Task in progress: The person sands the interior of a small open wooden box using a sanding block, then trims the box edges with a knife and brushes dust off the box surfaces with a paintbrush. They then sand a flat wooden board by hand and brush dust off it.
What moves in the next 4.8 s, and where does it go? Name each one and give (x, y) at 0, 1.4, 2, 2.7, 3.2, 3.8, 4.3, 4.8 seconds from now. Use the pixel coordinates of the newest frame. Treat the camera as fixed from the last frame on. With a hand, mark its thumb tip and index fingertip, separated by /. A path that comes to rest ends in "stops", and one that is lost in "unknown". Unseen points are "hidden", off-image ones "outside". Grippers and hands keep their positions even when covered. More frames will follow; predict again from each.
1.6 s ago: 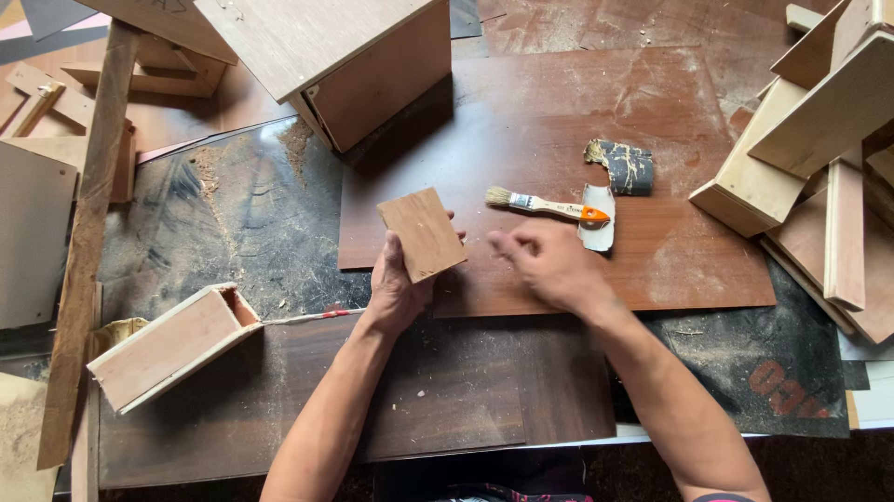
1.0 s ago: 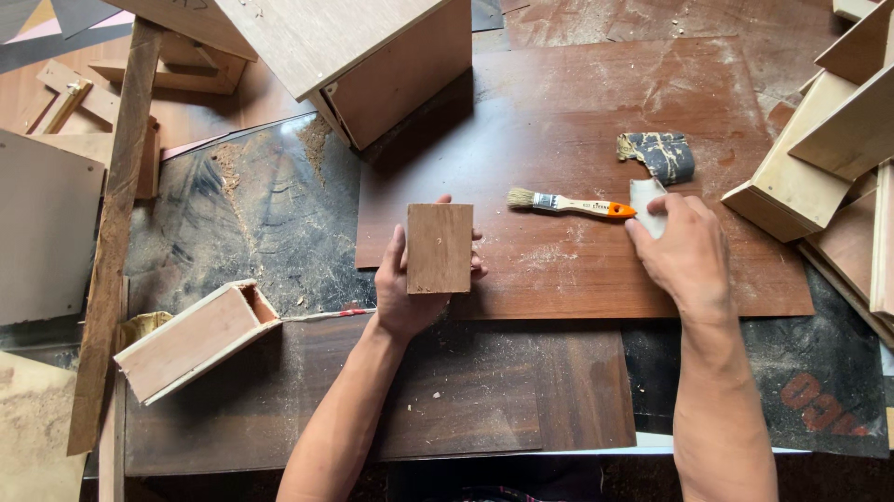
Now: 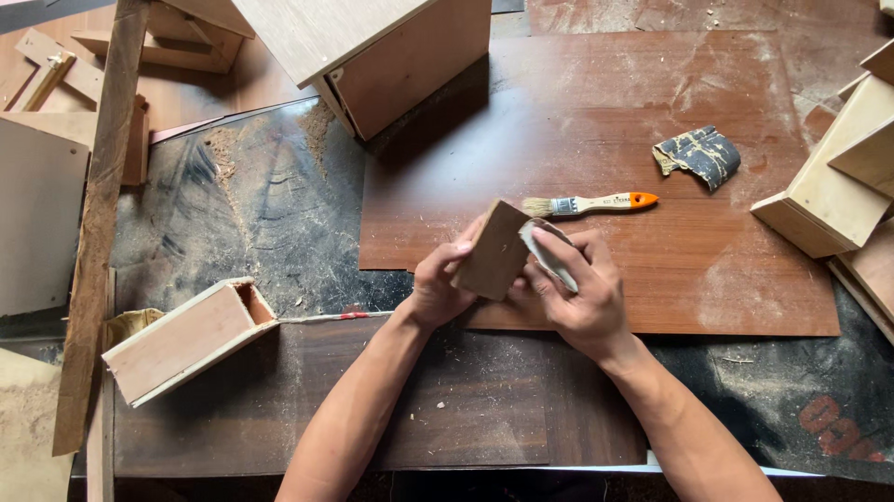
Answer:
small rectangular wooden block: (493, 250) (488, 258) (475, 252) (472, 250) (469, 243) (481, 238) stops
white folded sandpaper piece: (546, 252) (540, 241) (508, 259) (519, 241) (479, 282) (482, 270) (509, 242) (467, 293)
left hand: (468, 251)/(505, 202) (458, 213)/(512, 206) (415, 215)/(501, 195) (411, 213)/(504, 206) (377, 223)/(492, 195) (435, 213)/(500, 195) (439, 220)/(493, 191) (413, 213)/(491, 192)
right hand: (527, 269)/(534, 230) (524, 262)/(520, 229) (505, 284)/(497, 248) (510, 268)/(501, 239) (485, 297)/(474, 260) (489, 290)/(480, 253) (501, 272)/(500, 231) (482, 303)/(465, 267)

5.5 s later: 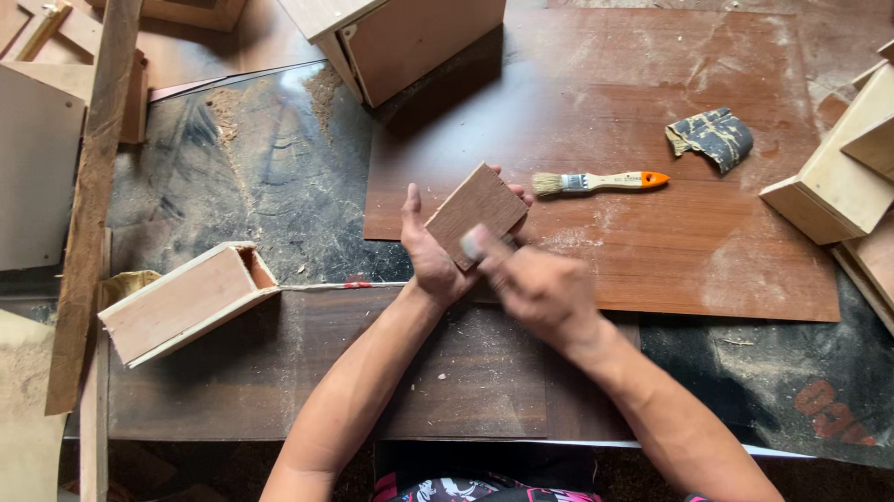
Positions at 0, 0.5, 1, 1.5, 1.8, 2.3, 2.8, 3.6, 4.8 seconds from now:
white folded sandpaper piece: (476, 244) (502, 230) (456, 234) (494, 201) (494, 196) (477, 212) (459, 235) (492, 225) (518, 186)
left hand: (408, 187)/(496, 171) (426, 186)/(508, 175) (410, 179)/(502, 165) (412, 185)/(501, 171) (415, 188)/(506, 180) (411, 188)/(510, 178) (409, 184)/(509, 177) (423, 185)/(517, 183) (407, 188)/(494, 174)
right hand: (487, 263)/(480, 222) (512, 245)/(504, 234) (459, 305)/(462, 228) (478, 287)/(493, 206) (475, 291)/(490, 204) (480, 286)/(471, 219) (503, 304)/(468, 244) (505, 260)/(497, 236) (492, 270)/(498, 207)

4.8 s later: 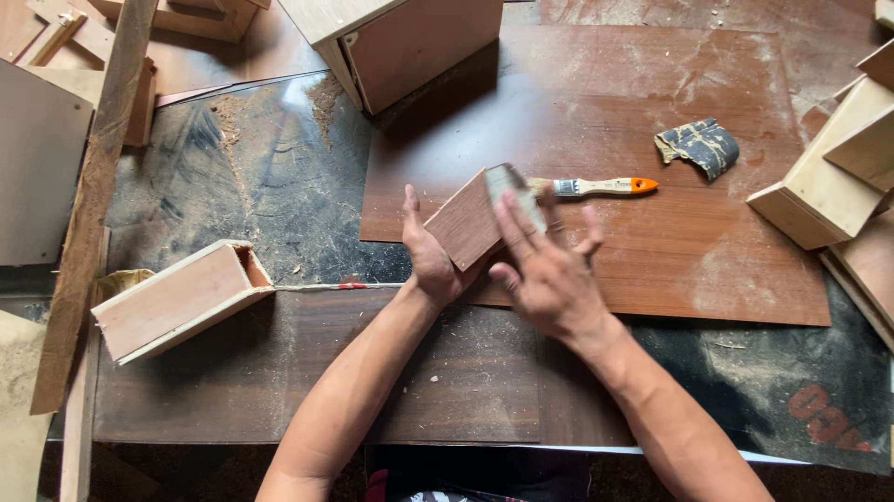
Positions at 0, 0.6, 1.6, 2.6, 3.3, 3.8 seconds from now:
white folded sandpaper piece: (511, 192) (481, 196) (446, 225) (481, 201) (507, 186) (516, 177)
right hand: (486, 275)/(492, 213) (466, 285)/(475, 225) (456, 316)/(456, 242) (468, 299)/(472, 230) (481, 287)/(489, 217) (489, 271)/(496, 208)

